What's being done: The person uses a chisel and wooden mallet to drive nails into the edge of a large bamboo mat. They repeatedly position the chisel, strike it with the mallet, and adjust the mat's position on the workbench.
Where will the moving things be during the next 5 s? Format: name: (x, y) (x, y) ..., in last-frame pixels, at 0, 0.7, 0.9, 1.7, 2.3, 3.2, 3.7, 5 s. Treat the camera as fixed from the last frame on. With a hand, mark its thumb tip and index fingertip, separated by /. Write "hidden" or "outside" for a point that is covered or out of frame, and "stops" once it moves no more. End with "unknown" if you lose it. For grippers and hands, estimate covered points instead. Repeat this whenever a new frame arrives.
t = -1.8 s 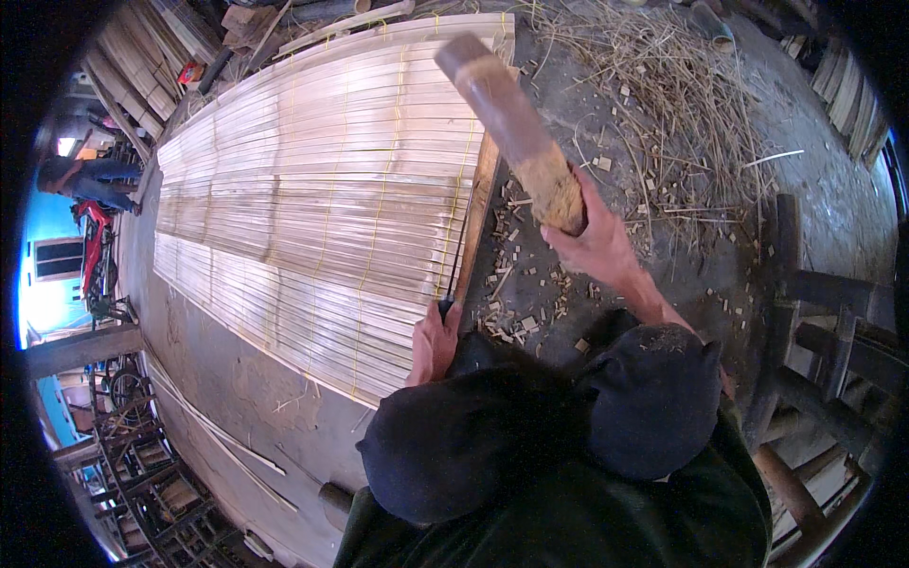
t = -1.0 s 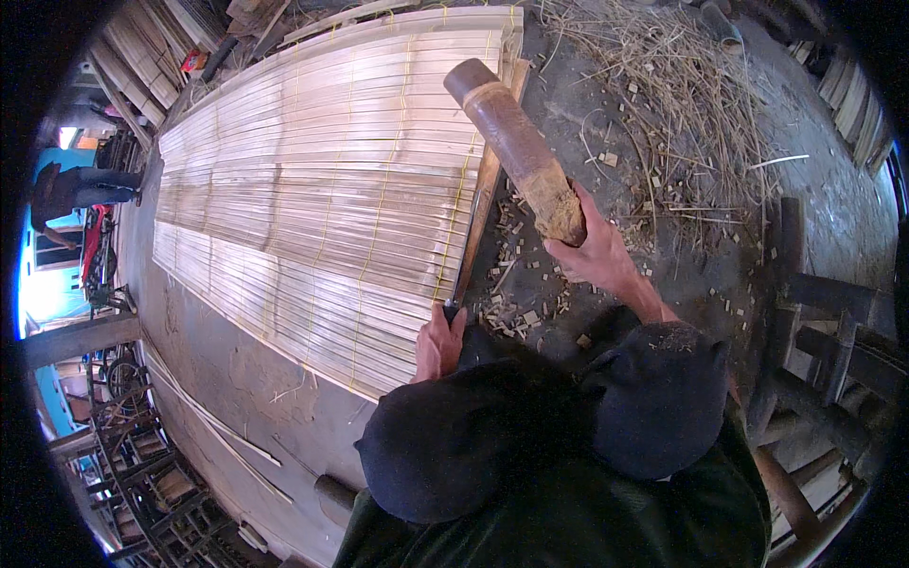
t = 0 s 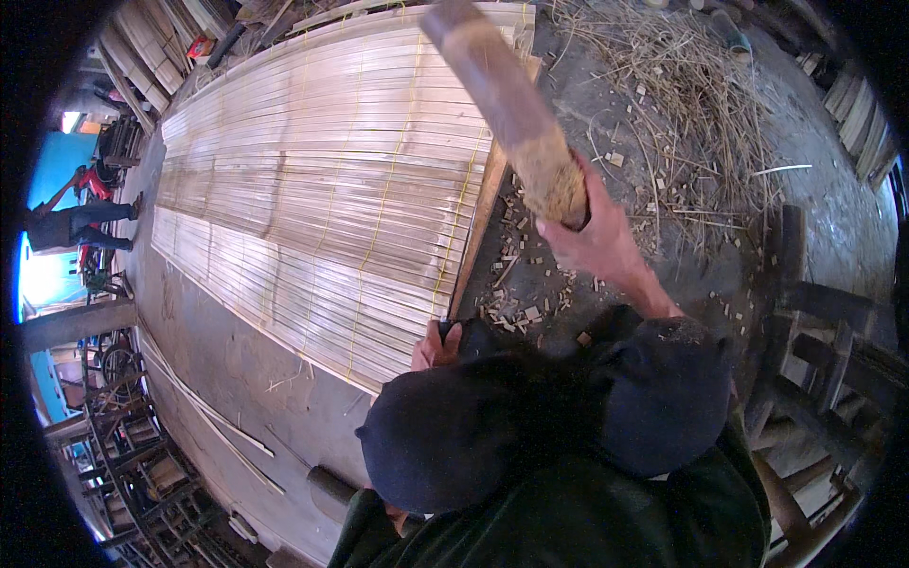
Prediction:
bamboo mallet: (511, 111) (490, 194) (502, 159) (594, 122) (493, 182) (479, 238) (523, 153) (592, 110)
long blade with black handle: (454, 288) (455, 296) (455, 291) (443, 309) (451, 310) (445, 318) (442, 327) (425, 308)
left hand: (461, 325)/(444, 331) (460, 337)/(438, 342) (461, 333)/(443, 340) (444, 351)/(434, 352) (455, 352)/(435, 353) (448, 362)/(433, 368) (445, 373)/(431, 378) (438, 347)/(425, 352)
right hand: (547, 219)/(578, 146) (534, 276)/(549, 212) (540, 251)/(563, 186) (574, 160)/(645, 75) (536, 268)/(556, 201) (540, 305)/(538, 242) (545, 217)/(591, 115) (654, 174)/(655, 126)

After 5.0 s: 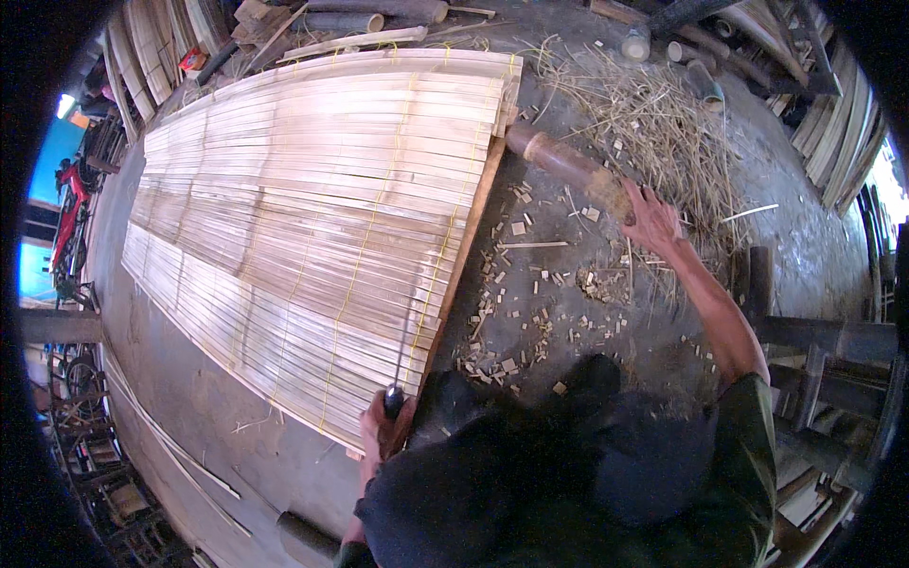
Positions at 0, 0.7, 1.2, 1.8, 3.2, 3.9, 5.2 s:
bamboo mallet: (575, 170) (634, 228) (595, 249) (595, 249) (595, 249) (595, 249) (650, 239)
long blade with black handle: (401, 359) (562, 309) (550, 324) (550, 324) (550, 324) (550, 324) (546, 337)
large bamboo slat mat: (313, 234) (313, 234) (316, 296) (312, 211) (329, 240) (319, 219) (308, 209)
left hand: (415, 399)/(400, 403) (528, 344)/(518, 319) (319, 418)/(314, 429) (326, 296)/(317, 279) (361, 390)/(352, 389) (364, 342)/(360, 336) (540, 380)/(515, 360)
right hand: (626, 228)/(629, 182) (665, 260)/(683, 233) (460, 273)/(459, 273) (448, 83)/(441, 80) (477, 158)/(484, 158) (519, 360)/(513, 360) (639, 288)/(664, 253)

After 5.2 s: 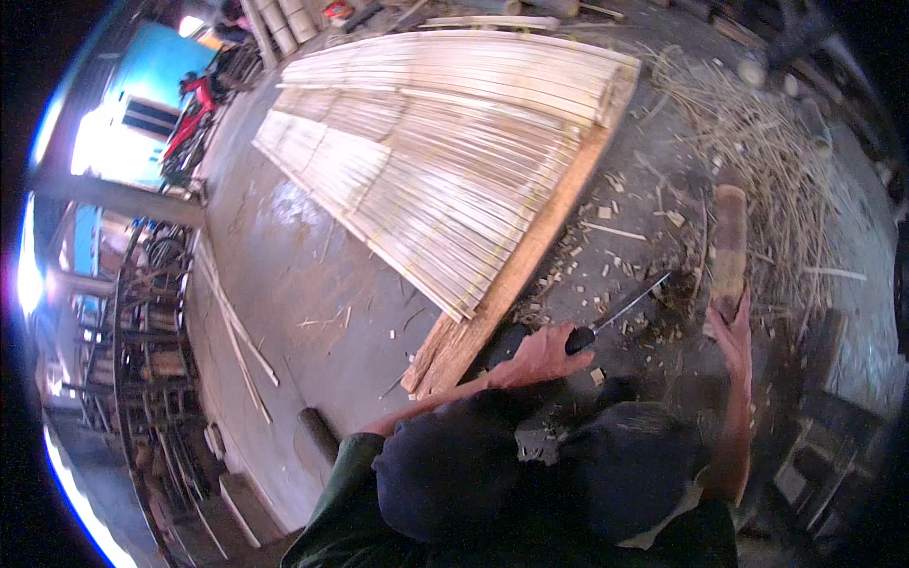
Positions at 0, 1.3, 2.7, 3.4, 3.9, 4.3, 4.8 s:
bamboo mallet: (729, 248) (541, 284) (582, 278) stops
long blade with black handle: (611, 317) (542, 291) (499, 237) (517, 239) (514, 227) stops
left hand: (590, 354)/(576, 328) (535, 334)/(528, 325) (497, 274)/(492, 289) (508, 261)/(500, 276) (503, 248)/(489, 271) stops
right hand: (716, 308)/(750, 284) (606, 344)/(630, 330) (584, 345)/(615, 324) stops

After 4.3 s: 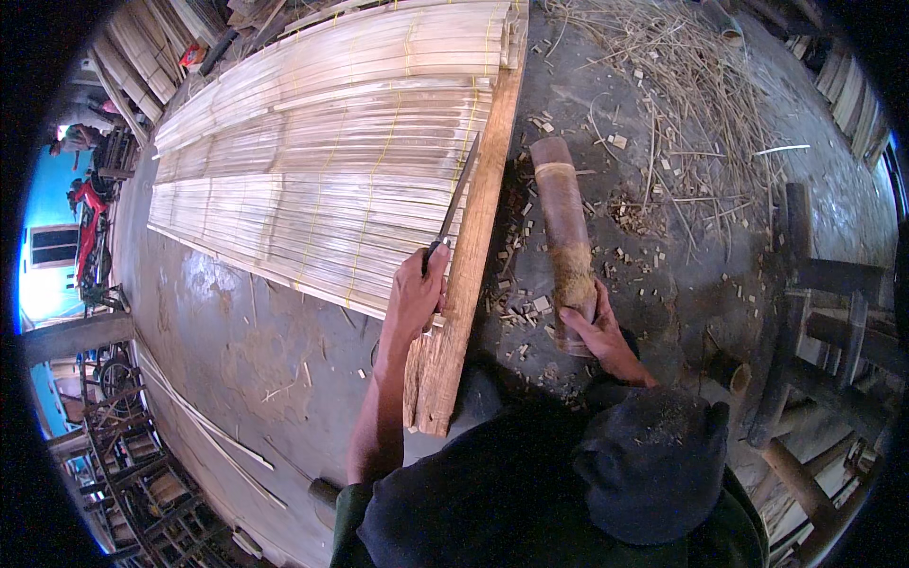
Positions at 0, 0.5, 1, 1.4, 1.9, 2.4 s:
bamboo mallet: (567, 241) (570, 242) (680, 39) (530, 153) (572, 184) (657, 64)
long blade with black handle: (449, 217) (452, 213) (456, 233) (460, 235) (453, 239) (443, 250)
left hand: (445, 247)/(441, 276) (445, 247)/(440, 275) (456, 264)/(449, 277) (464, 265)/(449, 271) (453, 267)/(441, 278) (446, 280)/(439, 289)
right hand: (563, 311)/(586, 273) (565, 310)/(588, 273) (586, 110)/(687, 40) (561, 243)/(583, 184) (587, 268)/(620, 212) (567, 142)/(673, 51)

